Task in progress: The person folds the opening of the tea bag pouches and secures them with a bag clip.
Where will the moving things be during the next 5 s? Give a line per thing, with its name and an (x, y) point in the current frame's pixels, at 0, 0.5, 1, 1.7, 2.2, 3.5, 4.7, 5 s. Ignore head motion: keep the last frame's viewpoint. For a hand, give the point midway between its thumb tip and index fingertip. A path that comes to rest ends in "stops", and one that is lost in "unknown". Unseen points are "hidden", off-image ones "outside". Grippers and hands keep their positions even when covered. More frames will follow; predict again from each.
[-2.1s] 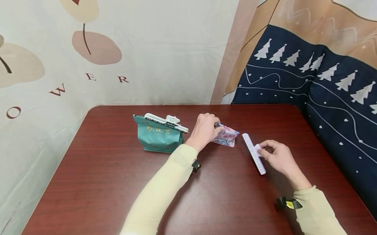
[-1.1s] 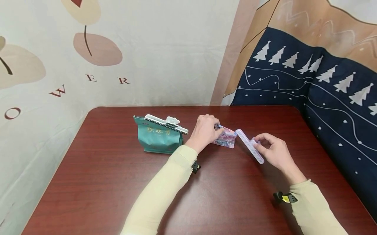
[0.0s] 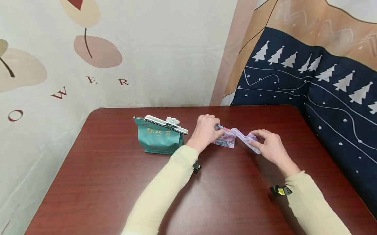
light purple bag clip: (246, 140) (246, 138) (246, 137) (246, 136) (244, 136) (240, 135) (236, 135) (235, 134)
right hand: (245, 139) (244, 137) (246, 136) (245, 135) (244, 135) (240, 134) (236, 132) (235, 132)

